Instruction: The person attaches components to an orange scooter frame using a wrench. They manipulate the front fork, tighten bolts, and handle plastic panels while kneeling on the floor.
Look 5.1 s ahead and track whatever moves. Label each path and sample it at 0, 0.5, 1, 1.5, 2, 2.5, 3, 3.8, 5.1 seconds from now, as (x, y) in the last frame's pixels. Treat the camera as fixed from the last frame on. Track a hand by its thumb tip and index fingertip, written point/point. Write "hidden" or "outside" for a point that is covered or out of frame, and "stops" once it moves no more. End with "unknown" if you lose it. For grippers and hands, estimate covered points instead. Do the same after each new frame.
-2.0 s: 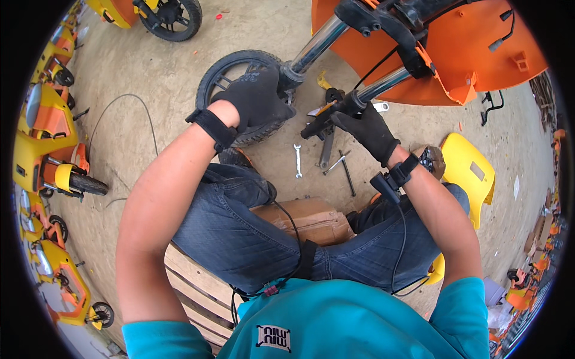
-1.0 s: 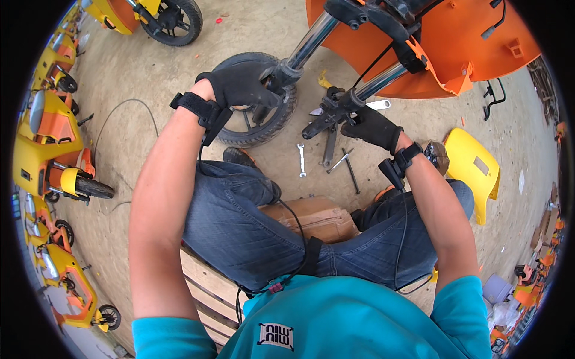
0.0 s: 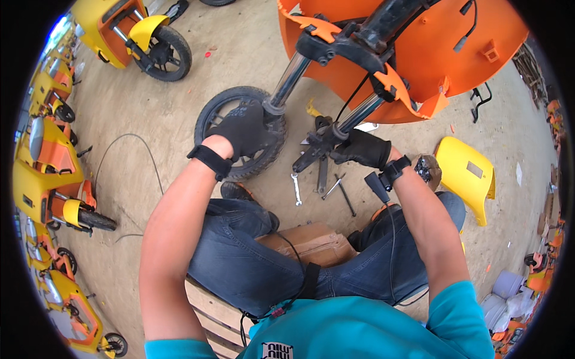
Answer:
black and chrome front fork: (355, 54) (353, 51) (358, 48) (361, 46) (367, 43) (370, 46) (364, 45) (362, 49) (343, 61)
left hand: (271, 134)/(261, 116) (260, 122)/(261, 112) (267, 120)/(268, 109) (266, 123)/(267, 110) (269, 119)/(269, 106) (268, 129)/(261, 113) (270, 116)/(265, 102) (275, 109)/(263, 100) (264, 127)/(268, 104)
right hand: (331, 155)/(318, 136) (326, 169)/(316, 150) (319, 168)/(315, 148) (317, 167)/(315, 148) (319, 165)/(314, 153) (328, 164)/(323, 151) (319, 167)/(316, 157) (315, 164)/(308, 145) (323, 151)/(319, 145)

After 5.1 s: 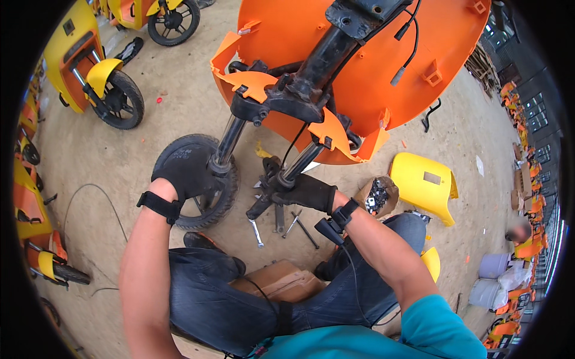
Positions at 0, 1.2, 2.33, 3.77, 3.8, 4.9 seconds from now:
black and chrome front fork: (286, 106) (283, 109) (281, 108) (264, 112) stops
left hand: (215, 182)/(216, 158) (247, 68)/(252, 99) (243, 67)/(243, 95) (218, 87)/(216, 108) (219, 87)/(216, 109) (215, 82)/(224, 103)
right hand: (274, 197)/(270, 192) (291, 181)/(288, 159) (280, 189)/(284, 180) (279, 191)/(278, 173) (280, 190)/(279, 172) (277, 186)/(279, 172)

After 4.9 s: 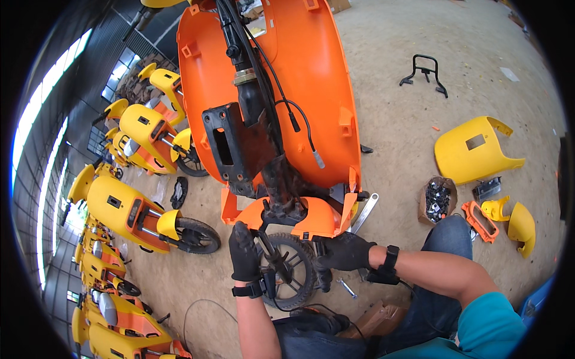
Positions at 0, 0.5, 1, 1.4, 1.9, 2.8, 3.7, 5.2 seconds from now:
black cable with grey connector: (306, 125) (306, 125) (306, 125) (306, 125) (289, 108) (303, 99) (315, 103) (318, 96)
left hand: (237, 224)/(253, 228) (239, 224)/(254, 234) (239, 227)/(254, 236) (243, 223)/(262, 224) (248, 220)/(266, 221) stops
right hand: (321, 259)/(322, 246) (321, 254)/(324, 242) (322, 259)/(327, 248) (306, 196)/(296, 182) (270, 123)/(266, 114) (292, 101)/(300, 99) (299, 104)/(302, 80) (300, 90)/(304, 106)

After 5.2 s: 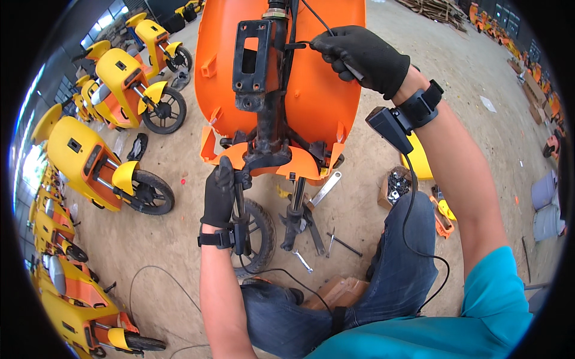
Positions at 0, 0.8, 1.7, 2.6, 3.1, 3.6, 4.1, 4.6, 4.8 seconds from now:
black cable with grey connector: (331, 52) (303, 18) (310, 26) (327, 47) (318, 76) (319, 78) (321, 71) stops
left hand: (223, 158)/(245, 170) (218, 157)/(243, 169) (218, 159)/(242, 165) (219, 161)/(246, 171) (225, 160)/(247, 171) (230, 159)/(250, 169) (227, 161)/(244, 171) (214, 164)/(233, 171) (211, 164)/(227, 174)
right hand: (322, 39)/(320, 54) (306, 30)/(305, 34) (312, 25)/(316, 28) (326, 61)/(324, 62) (341, 110)/(332, 110) (345, 122)/(335, 124) (348, 172)/(341, 172) (353, 172)/(350, 174) (353, 174)/(350, 177)

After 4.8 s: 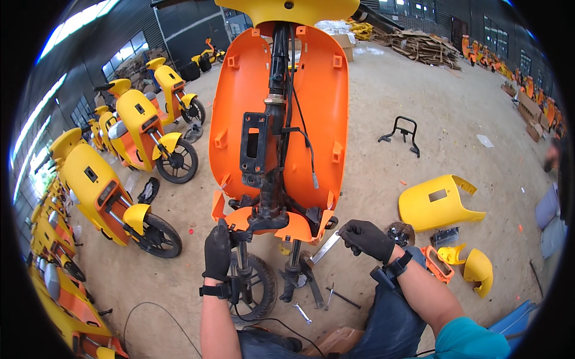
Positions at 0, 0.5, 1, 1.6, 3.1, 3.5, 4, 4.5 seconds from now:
left hand: (219, 222)/(233, 232) (234, 225)/(247, 236) (234, 225)/(248, 236) (237, 224)/(235, 235) (257, 241)/(247, 226) (251, 235)/(238, 230) (252, 229)/(247, 230) (251, 237)/(246, 233)
right hand: (344, 234)/(342, 237) (343, 236)/(342, 240) (342, 239)/(341, 242) (330, 261)/(332, 259) (327, 255)/(326, 247) (308, 275)/(304, 262) (304, 280)/(300, 265) (308, 272)/(305, 256)

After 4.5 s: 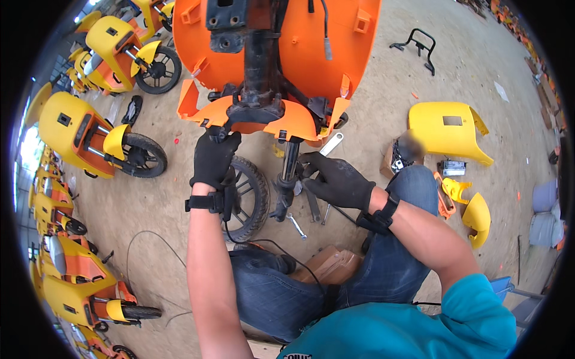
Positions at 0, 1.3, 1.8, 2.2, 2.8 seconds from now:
black and chrome front fork: (254, 114) (265, 103) stops
pair of wired white plates: hidden (423, 208) (423, 208) (422, 207) (423, 186)
left hand: (237, 137)/(231, 133) (338, 156)/(338, 123) (331, 123)/(319, 95) (322, 114)/(315, 94) (326, 117)/(324, 97)
right hand: (308, 183)/(305, 161) (450, 150)/(446, 150) (413, 239)/(412, 244) (420, 211)/(418, 214) (421, 178)/(418, 180)

